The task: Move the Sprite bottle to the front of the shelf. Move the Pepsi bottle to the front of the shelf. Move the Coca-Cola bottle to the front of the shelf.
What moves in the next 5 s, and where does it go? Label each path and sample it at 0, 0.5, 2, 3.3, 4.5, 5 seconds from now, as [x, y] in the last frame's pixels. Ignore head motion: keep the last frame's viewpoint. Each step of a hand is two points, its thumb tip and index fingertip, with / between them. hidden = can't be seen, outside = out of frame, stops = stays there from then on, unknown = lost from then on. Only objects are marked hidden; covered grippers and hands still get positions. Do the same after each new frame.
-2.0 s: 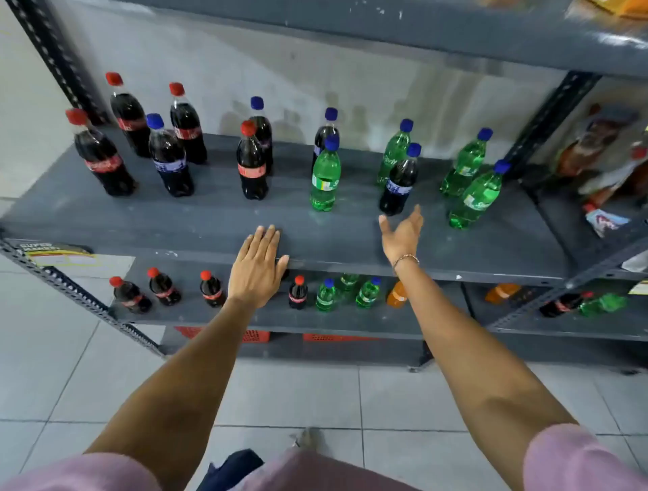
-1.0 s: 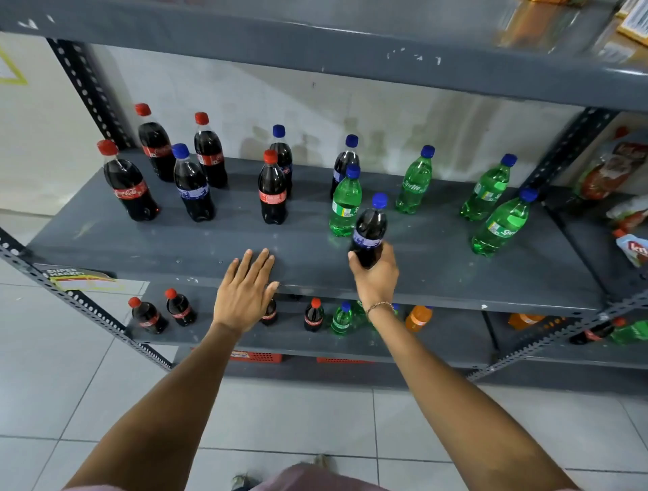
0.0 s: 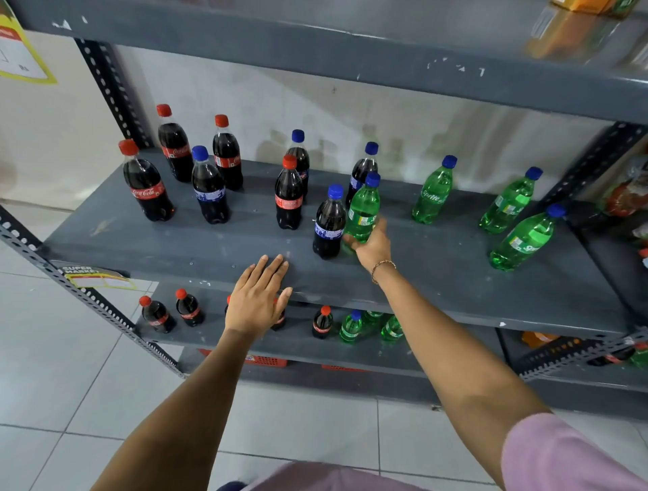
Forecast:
Pepsi bottle with blue cap: [329, 225] [329, 225] [355, 215] [357, 210] stops
green Sprite bottle: [362, 214] [425, 221] [437, 222] stops
Coca-Cola bottle with red cap: [289, 195] [289, 195] [289, 195] [289, 197] [206, 223] [206, 223]
left hand: [287, 287]/[280, 267] [287, 286]/[280, 266] [288, 285]/[280, 267] [165, 260]/[165, 243] [163, 265]/[164, 247] [158, 261]/[163, 246]
right hand: [343, 237]/[370, 219] [406, 240]/[423, 237] [342, 242]/[355, 234] [273, 221]/[296, 213] [247, 232]/[245, 222] [224, 219]/[233, 205]

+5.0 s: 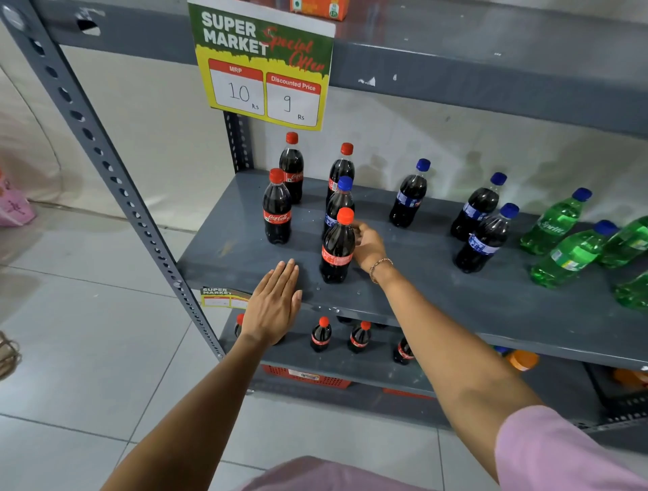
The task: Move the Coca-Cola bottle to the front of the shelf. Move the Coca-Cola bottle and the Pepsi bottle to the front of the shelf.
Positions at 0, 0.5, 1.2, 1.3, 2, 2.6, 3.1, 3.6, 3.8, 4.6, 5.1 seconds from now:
Coca-Cola bottle with red cap: [338, 249] [338, 249] [338, 249] [338, 249] [338, 226] stops
Pepsi bottle with blue cap: [337, 206] [402, 221] [412, 227] [412, 227] [412, 227] [412, 227] [412, 227] [413, 228] [412, 227] [412, 231] [412, 233]
left hand: [298, 287]/[290, 270] [301, 287]/[292, 270] [300, 289]/[292, 270] [300, 290]/[292, 271] [300, 290]/[292, 271] [300, 291]/[292, 269] [314, 270]/[303, 237] [342, 256]/[320, 231] [342, 253]/[325, 234] [341, 258]/[326, 253] [418, 268]/[392, 249]
right hand: [343, 245]/[348, 230] [393, 250]/[407, 235] [384, 272]/[392, 261] [346, 285]/[353, 262] [322, 259]/[342, 240] [322, 257]/[342, 238] [379, 264]/[389, 265] [391, 259]/[417, 240] [397, 256]/[416, 244] [396, 262]/[416, 248] [472, 274]/[492, 265]

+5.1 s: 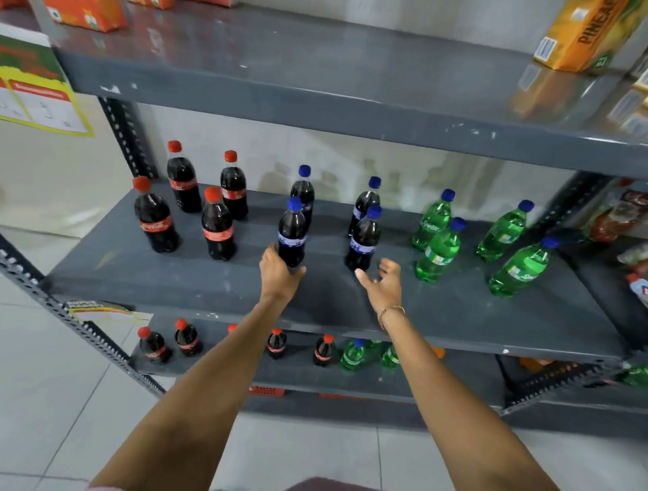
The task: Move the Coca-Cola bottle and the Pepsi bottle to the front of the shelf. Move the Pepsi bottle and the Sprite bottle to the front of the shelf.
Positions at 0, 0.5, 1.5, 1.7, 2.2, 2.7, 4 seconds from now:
left hand: [303, 270]/[280, 252] [300, 262]/[282, 250] [381, 280]/[347, 246] [375, 265]/[350, 250] [373, 266]/[351, 252] [395, 280]/[375, 269] [423, 275]/[408, 258]
right hand: [354, 273]/[377, 263] [354, 268]/[369, 255] [435, 274]/[454, 269] [425, 280]/[442, 266] [425, 280]/[439, 263] [476, 292]/[476, 293] [511, 311]/[527, 290]

